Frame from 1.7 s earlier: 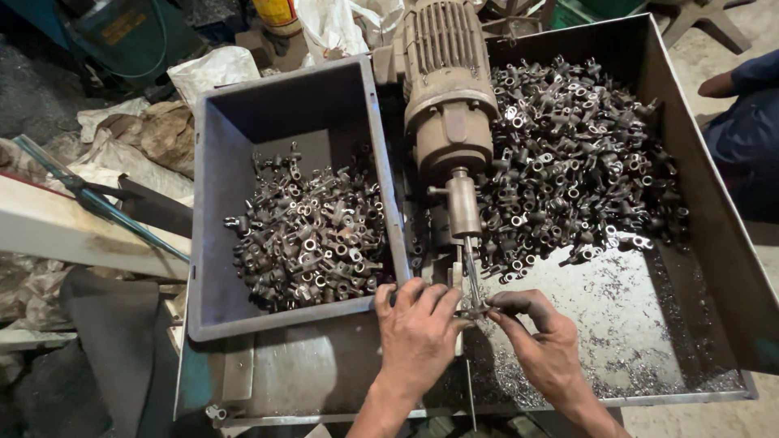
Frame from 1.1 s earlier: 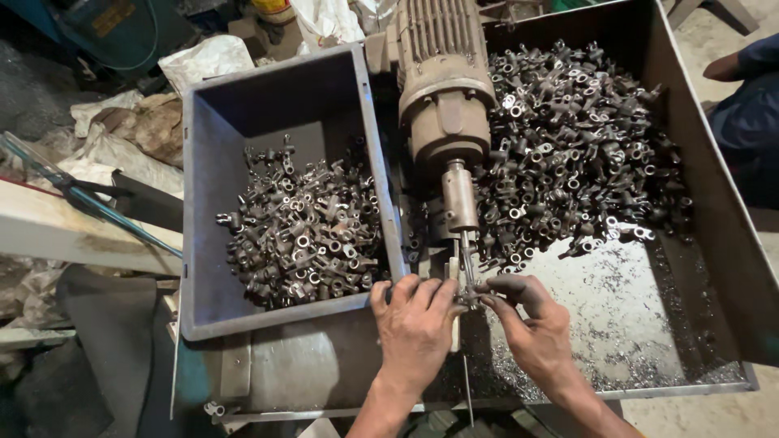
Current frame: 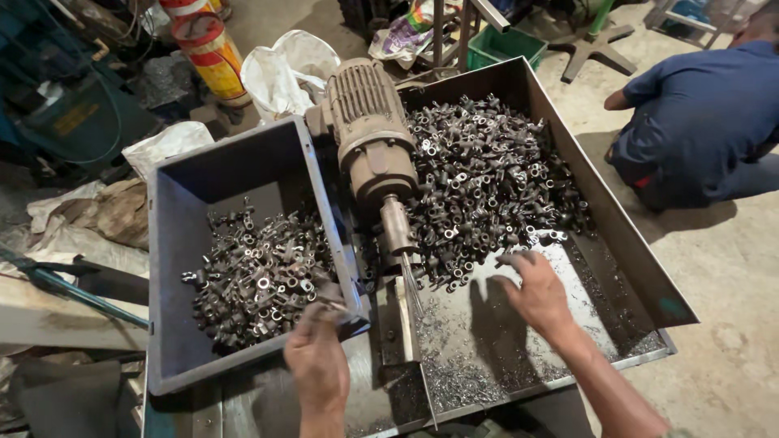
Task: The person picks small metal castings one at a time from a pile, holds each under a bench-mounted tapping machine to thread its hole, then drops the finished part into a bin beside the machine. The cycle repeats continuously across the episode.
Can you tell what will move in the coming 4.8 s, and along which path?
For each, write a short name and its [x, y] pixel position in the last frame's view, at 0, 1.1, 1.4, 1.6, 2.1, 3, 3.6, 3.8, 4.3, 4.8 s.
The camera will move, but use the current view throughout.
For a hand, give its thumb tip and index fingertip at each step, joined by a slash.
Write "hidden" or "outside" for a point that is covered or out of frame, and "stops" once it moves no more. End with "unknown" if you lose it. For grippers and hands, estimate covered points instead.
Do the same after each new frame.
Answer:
small metal casting: hidden [429, 322] [426, 311] [425, 312] [421, 300] hidden hidden hidden hidden hidden
small metal casting: hidden hidden hidden hidden hidden [509, 246] [431, 328] stops
left hand: [333, 312]/[335, 303] [418, 338]/[406, 310] [414, 323]/[406, 300] [413, 321]/[408, 303] [408, 315]/[407, 299] [323, 303]/[329, 287] [422, 347]/[403, 303] [420, 338]/[403, 306] [422, 338]/[410, 301] [418, 335]/[416, 321]
right hand: [491, 278]/[497, 257] [452, 315]/[441, 307] [446, 307]/[438, 298] [440, 302]/[435, 297] [439, 291]/[435, 291] [485, 242]/[499, 237] [457, 328]/[450, 315] [451, 323]/[445, 309] [434, 325]/[429, 306] [457, 334]/[447, 310]

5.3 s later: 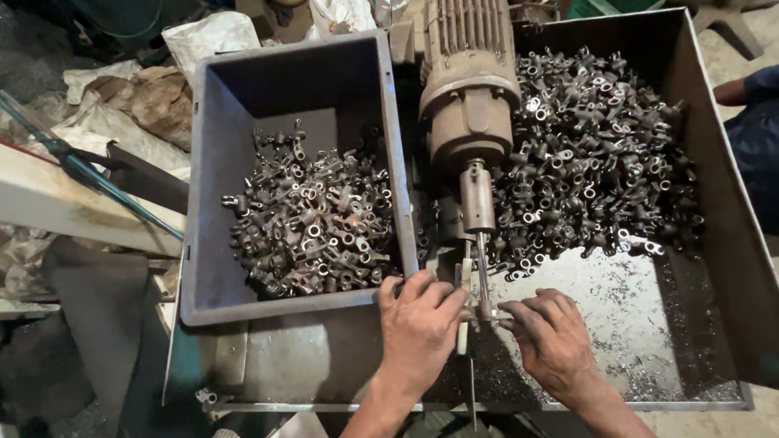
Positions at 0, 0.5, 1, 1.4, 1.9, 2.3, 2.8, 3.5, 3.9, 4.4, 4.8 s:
small metal casting: [486, 314] [487, 312] [481, 301] [479, 286] [478, 303] [362, 256] hidden hidden hidden hidden hidden
small metal casting: [640, 245] [640, 245] [640, 245] [640, 245] [640, 245] [640, 245] [631, 243] [482, 324] [483, 319] [484, 305] [484, 301]
left hand: [463, 313]/[464, 292] [462, 312]/[462, 288] [456, 303]/[462, 285] [458, 298]/[465, 282] [460, 307]/[459, 294] [363, 275]/[365, 262] [447, 307]/[438, 282] [468, 340]/[453, 295] [475, 331]/[466, 293] [475, 317]/[467, 299] [473, 313]/[465, 298]
right hand: [512, 325]/[505, 302] [516, 319]/[505, 298] [509, 310]/[501, 290] [497, 297]/[496, 278] [495, 310]/[494, 290] [611, 262]/[622, 239] [613, 250]/[625, 242] [495, 321]/[489, 311] [501, 325]/[499, 315] [502, 314]/[502, 303] [503, 309]/[502, 297]

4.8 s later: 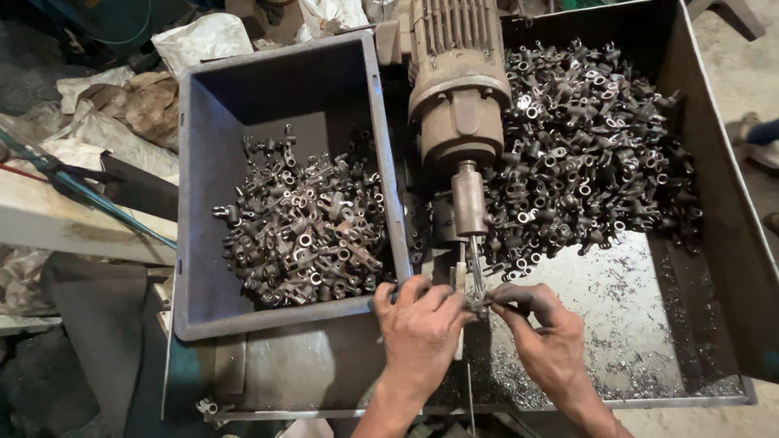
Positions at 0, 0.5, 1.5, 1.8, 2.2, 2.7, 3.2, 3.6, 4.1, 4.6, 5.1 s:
heap of small metal castings: [587, 144] [587, 144] [564, 152] [563, 155] [564, 158] [563, 161] [573, 190] [572, 206] [562, 216] [551, 224] [553, 221]
left hand: [469, 314]/[461, 300] [457, 298]/[459, 280] [332, 241]/[300, 223] [323, 255]/[297, 238] [323, 257]/[299, 244] [332, 250]/[303, 239] [342, 241]/[314, 233] [347, 235]/[319, 224] [345, 232]/[318, 225] [342, 234]/[315, 228] [332, 238]/[305, 232]
right hand: [500, 308]/[499, 297] [486, 285]/[483, 273] [612, 53]/[612, 54] [596, 67]/[601, 66] [598, 64]/[600, 75] [599, 93]/[602, 97] [585, 141]/[589, 140] [579, 169]/[584, 170] [564, 203]/[570, 201] [569, 225]/[562, 220] [539, 237]/[536, 234]

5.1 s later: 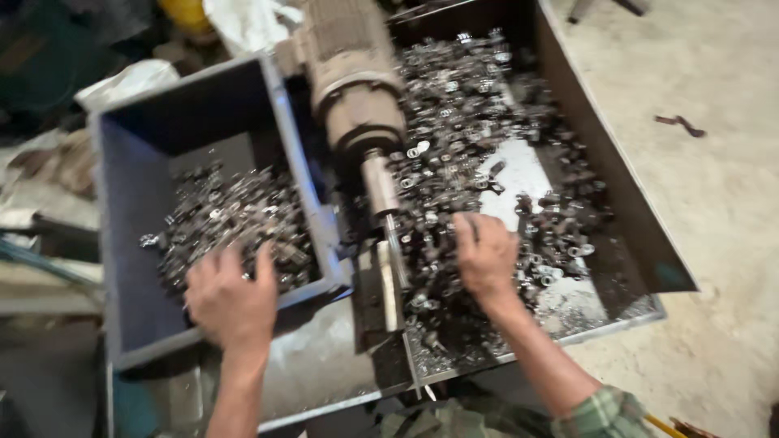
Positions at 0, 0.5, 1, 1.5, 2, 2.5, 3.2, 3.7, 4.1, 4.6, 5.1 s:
small metal casting: hidden hidden hidden [423, 280] [419, 291] [411, 286] [410, 279] [411, 271] [409, 264] [409, 264] [414, 300]
left hand: [267, 248]/[239, 247] [252, 249]/[229, 243] [346, 264]/[321, 243] [404, 310]/[364, 259] [408, 313]/[373, 269] [403, 301]/[374, 273] [402, 289]/[378, 268] [393, 282]/[393, 264] [397, 281]/[394, 267] [400, 281]/[395, 268] [396, 317]/[395, 303]
right hand: [456, 210]/[458, 210] [411, 250]/[431, 210] [422, 246]/[423, 226] [436, 273]/[431, 258] [438, 278]/[432, 270] [431, 284]/[427, 272] [431, 263]/[425, 281] [429, 252]/[418, 277] [427, 246]/[419, 278] [427, 248]/[414, 271] [442, 287]/[428, 311]

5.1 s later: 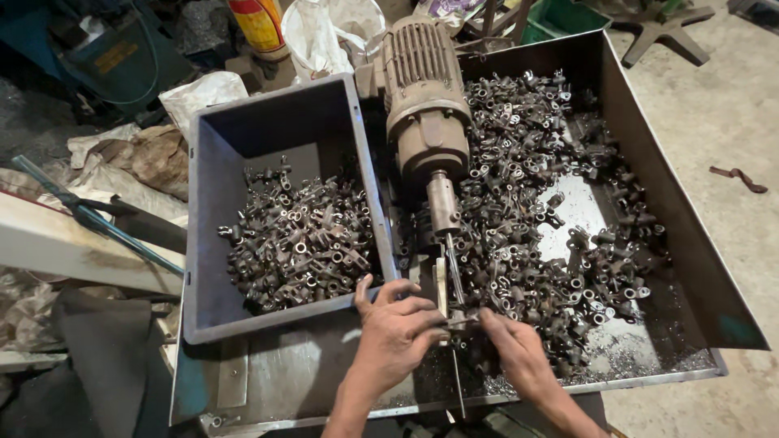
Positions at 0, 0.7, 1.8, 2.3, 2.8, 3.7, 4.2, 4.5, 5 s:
small metal casting: hidden [487, 300] [459, 293] [460, 298] hidden hidden hidden hidden hidden
small metal casting: hidden hidden hidden hidden [516, 298] [465, 311] [465, 309] [461, 307] [460, 295]
left hand: [442, 335]/[441, 322] [456, 340]/[425, 272] [447, 303]/[439, 279] [451, 308]/[448, 299] [355, 283]/[364, 265] [456, 329]/[440, 285] [452, 325]/[441, 296] [455, 321]/[442, 286] [448, 308]/[434, 277]
right hand: [487, 313]/[469, 335] [503, 308]/[502, 294] [479, 294]/[472, 280] [477, 301]/[475, 292] [528, 308]/[533, 290] [487, 302]/[486, 293] [486, 305]/[486, 296] [482, 303]/[481, 295] [477, 286]/[483, 305]

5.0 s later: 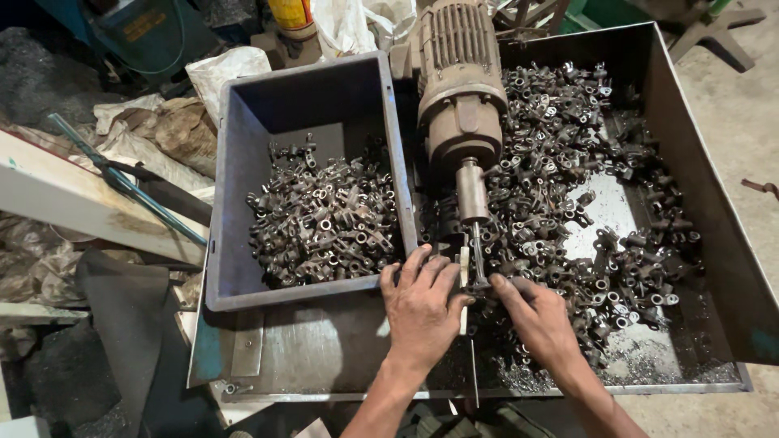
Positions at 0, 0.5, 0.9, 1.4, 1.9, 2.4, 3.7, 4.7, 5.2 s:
small metal casting: hidden hidden hidden hidden [547, 258] [480, 290] [476, 278] hidden hidden
small metal casting: hidden hidden hidden hidden hidden hidden hidden [524, 301] [484, 301]
left hand: [467, 300]/[456, 267] [469, 289]/[468, 278] [465, 292]/[468, 283] [374, 260]/[385, 250] [478, 309]/[460, 276] [468, 298]/[463, 289] [467, 290]/[466, 278] [486, 328]/[451, 261] [475, 313]/[454, 273]
right hand: [497, 281]/[500, 300] [497, 264]/[482, 286] [493, 270]/[480, 291] [527, 254]/[543, 232] [556, 266]/[552, 248] [499, 296]/[495, 278] [493, 265]/[488, 306] [552, 293]/[545, 299] [507, 287]/[512, 301]

